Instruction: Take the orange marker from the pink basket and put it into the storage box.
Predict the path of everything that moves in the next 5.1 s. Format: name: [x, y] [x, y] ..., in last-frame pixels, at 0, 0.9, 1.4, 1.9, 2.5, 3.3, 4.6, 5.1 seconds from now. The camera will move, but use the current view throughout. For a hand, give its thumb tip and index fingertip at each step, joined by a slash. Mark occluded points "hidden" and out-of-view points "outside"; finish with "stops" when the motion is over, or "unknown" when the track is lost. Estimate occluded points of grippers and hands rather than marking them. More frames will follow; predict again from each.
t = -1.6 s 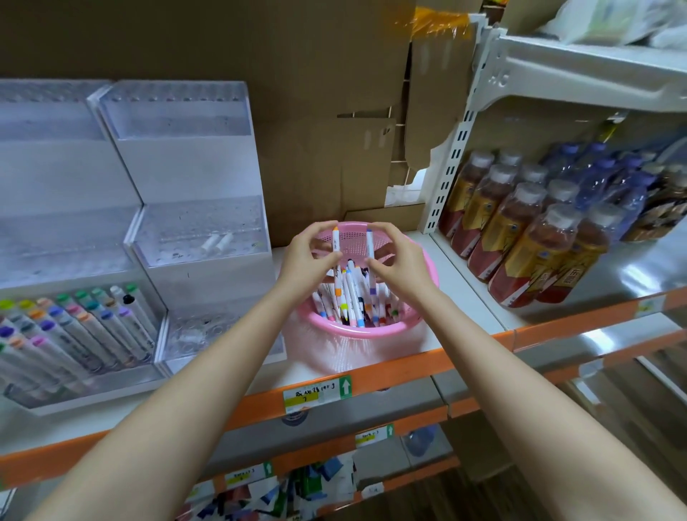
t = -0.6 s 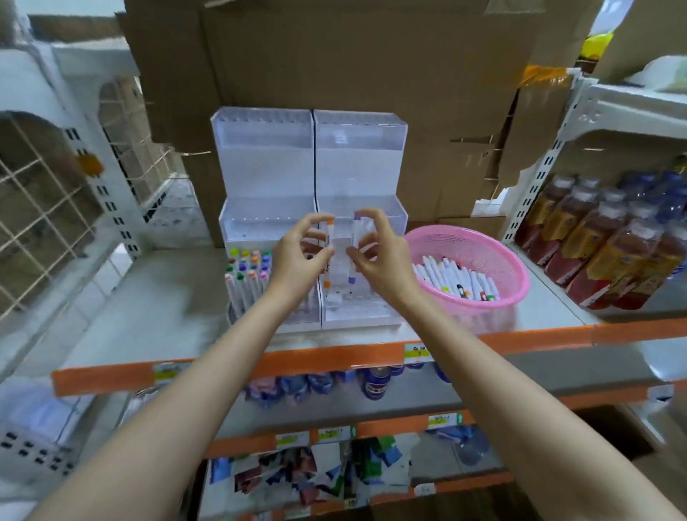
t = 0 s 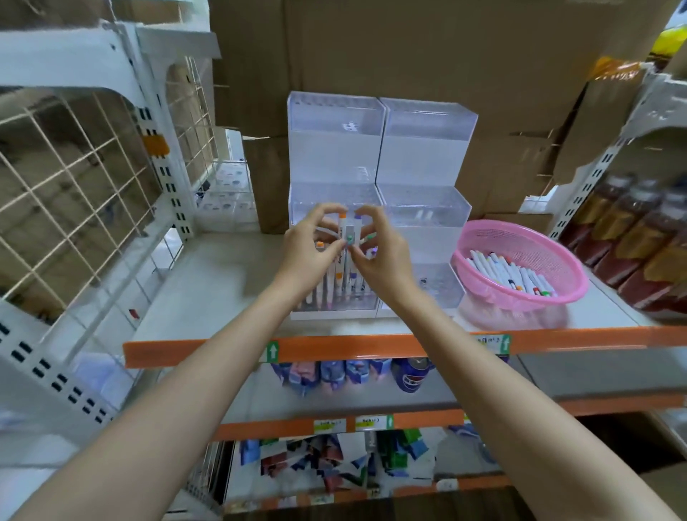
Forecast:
orange-capped white marker: [341, 247] [342, 270] [340, 271] [342, 276] stops
indigo-capped white marker: [355, 246] [358, 249] [360, 248] [365, 251] [365, 245] [354, 264] [351, 280] [351, 280]
left hand: [345, 239]/[347, 210] [351, 248]/[348, 237] [346, 247]/[345, 236] [349, 252]/[345, 242] [342, 271]/[338, 262] [329, 272]/[335, 256] [334, 278]/[336, 255] [438, 278]/[436, 250]
right hand: [350, 245]/[356, 217] [351, 247]/[358, 223] [356, 247]/[362, 222] [359, 247]/[368, 222] [361, 243]/[368, 218] [352, 260]/[356, 241] [355, 266]/[359, 247] [446, 273]/[450, 244]

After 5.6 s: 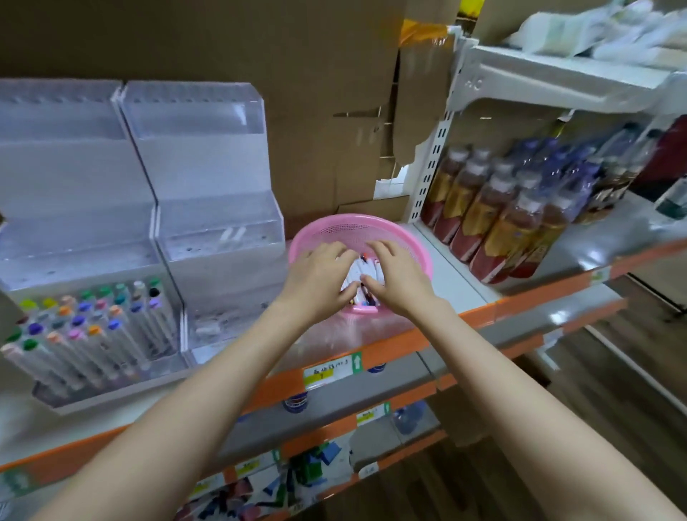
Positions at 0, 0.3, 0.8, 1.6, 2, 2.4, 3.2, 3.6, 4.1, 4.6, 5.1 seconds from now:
pale-capped white marker: hidden hidden hidden [337, 249] [335, 243] [260, 243] [131, 313] [136, 324] [139, 334] [148, 344] [149, 348]
orange-capped white marker: hidden hidden hidden [357, 248] [352, 238] [294, 238] [154, 295] [164, 300] [162, 301] stops
left hand: [354, 282]/[351, 258] [351, 272]/[340, 253] [339, 262]/[333, 261] [343, 248]/[337, 211] [342, 243]/[339, 213] [267, 240]/[255, 210] [129, 303]/[107, 287] [136, 310]/[114, 297] [132, 303]/[120, 302] [141, 322]/[130, 318] [136, 333]/[126, 324]
right hand: [362, 274]/[368, 240] [372, 268]/[371, 242] [359, 266]/[366, 264] [361, 248]/[356, 236] [355, 241]/[351, 207] [291, 244]/[290, 207] [137, 303]/[132, 262] [147, 304]/[144, 266] [138, 305]/[144, 268] [142, 308]/[147, 272] [142, 310]/[145, 273]

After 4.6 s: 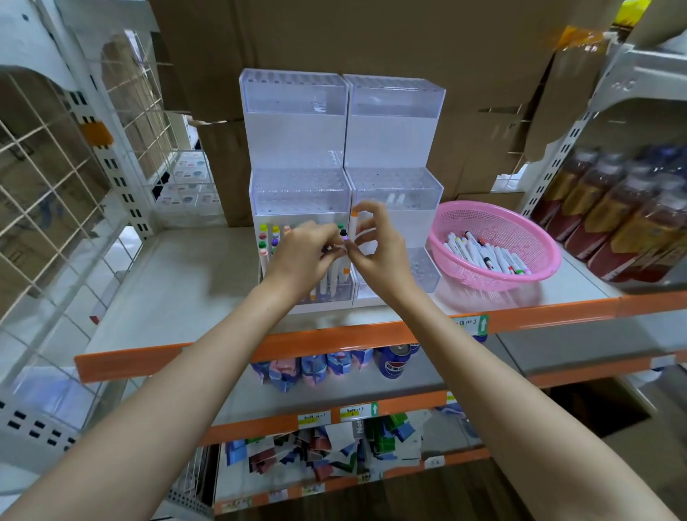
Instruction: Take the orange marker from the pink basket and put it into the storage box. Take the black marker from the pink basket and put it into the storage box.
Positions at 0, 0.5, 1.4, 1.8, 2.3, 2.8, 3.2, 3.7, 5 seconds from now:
orange-capped white marker: [350, 243] [351, 244] [346, 266] stops
left hand: [341, 250]/[336, 246] [333, 259]/[332, 250] [317, 264]/[331, 242] [317, 263]/[330, 244] [325, 258]/[333, 243] [402, 239]/[402, 226] [485, 251]/[489, 236] [480, 254]/[464, 237] [480, 218]/[476, 201]
right hand: [345, 240]/[355, 212] [345, 241]/[354, 213] [347, 262]/[347, 241] [350, 252]/[347, 251] [348, 250]/[347, 246] [410, 248]/[407, 228] [496, 248]/[498, 229] [482, 245]/[484, 238] [492, 226]/[492, 199]

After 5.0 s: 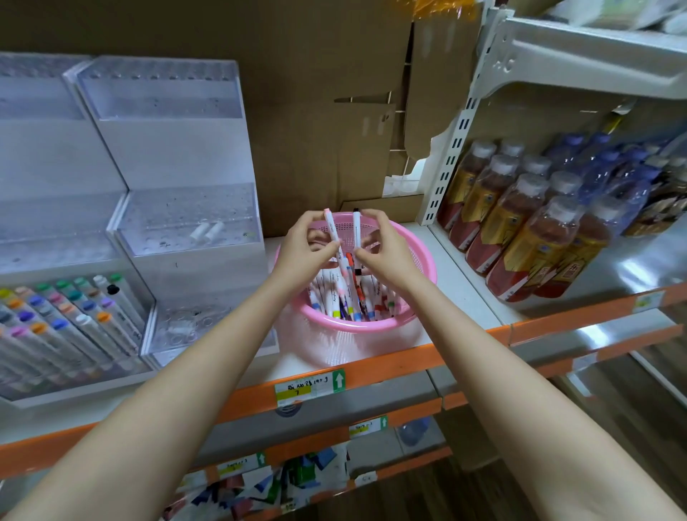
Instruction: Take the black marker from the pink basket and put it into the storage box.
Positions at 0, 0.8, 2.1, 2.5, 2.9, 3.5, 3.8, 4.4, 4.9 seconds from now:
pink-capped white marker: [335, 236] [243, 229] outside outside outside outside outside outside outside
black-capped white marker: [357, 240] [268, 228] outside outside outside outside outside outside outside
left hand: [338, 243]/[333, 220] [243, 231]/[229, 178] outside outside outside outside outside outside outside
right hand: [357, 250]/[358, 215] [267, 244]/[263, 182] outside outside outside outside outside outside outside

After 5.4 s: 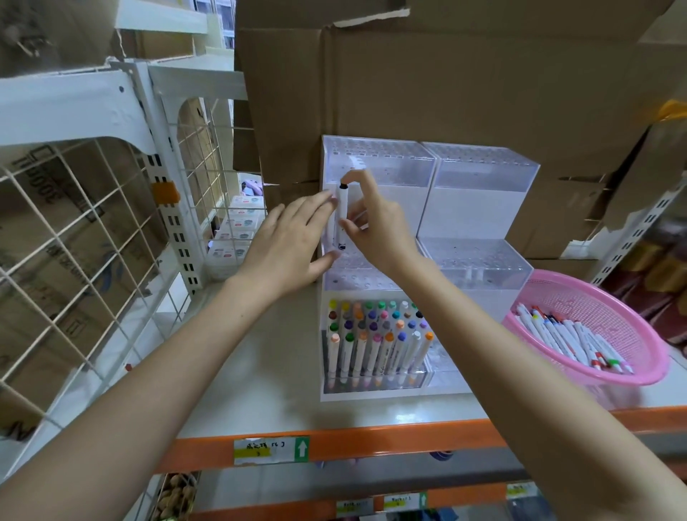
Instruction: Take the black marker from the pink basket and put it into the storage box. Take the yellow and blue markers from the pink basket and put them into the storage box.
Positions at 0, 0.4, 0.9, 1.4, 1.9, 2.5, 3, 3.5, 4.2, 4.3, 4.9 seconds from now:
black-capped white marker: [342, 218] [342, 224] [343, 228] [343, 235] stops
yellow-capped white marker: hidden hidden hidden hidden hidden hidden hidden hidden [555, 299] [552, 294] [591, 273]
light-blue-capped white marker: hidden hidden hidden hidden hidden hidden hidden hidden [574, 314] [582, 308] [600, 276]
left hand: [338, 251]/[331, 194] [335, 253]/[331, 196] [337, 253]/[333, 195] [354, 250]/[347, 203] [483, 293]/[472, 251] [584, 336]/[569, 308] [559, 332]/[532, 312] [551, 332]/[548, 337] [558, 301]/[558, 294] [558, 296]/[552, 283] [593, 275]/[604, 231]
right hand: [342, 218]/[345, 181] [341, 225]/[345, 188] [344, 226]/[348, 193] [361, 234]/[359, 192] [490, 265]/[490, 232] [580, 330]/[573, 301] [559, 335]/[558, 315] [564, 341]/[578, 344] [574, 319]/[572, 308] [581, 314]/[575, 293] [596, 281]/[606, 238]

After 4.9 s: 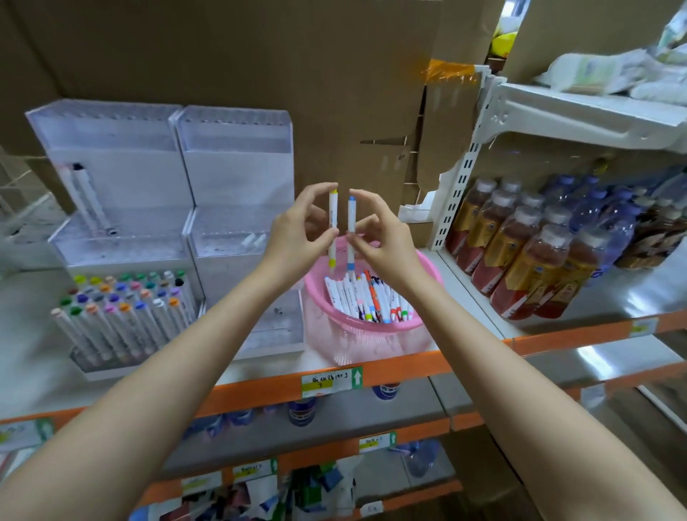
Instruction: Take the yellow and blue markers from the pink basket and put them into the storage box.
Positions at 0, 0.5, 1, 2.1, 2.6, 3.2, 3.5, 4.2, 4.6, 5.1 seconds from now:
yellow-capped white marker: [333, 228] [168, 186] [70, 153] [72, 156] [82, 167] [105, 184] [104, 190] [105, 198] [99, 201] [97, 202]
light-blue-capped white marker: [351, 231] [213, 185] [117, 149] [105, 156] [107, 157] [115, 165] [113, 165] [112, 174] [111, 185] [116, 197]
left hand: [337, 229]/[336, 185] [174, 184]/[154, 133] [82, 151]/[56, 99] [83, 154]/[62, 107] [89, 163]/[73, 121] [112, 191]/[100, 152] [112, 196]/[96, 156] [104, 201]/[93, 165] [91, 200]/[89, 161] [81, 206]/[84, 163]
right hand: [350, 236]/[351, 193] [209, 185]/[207, 134] [113, 148]/[110, 99] [101, 150]/[102, 110] [103, 152]/[103, 111] [113, 161]/[109, 120] [110, 159]/[109, 121] [111, 172]/[104, 131] [114, 184]/[102, 145] [116, 183]/[113, 162]

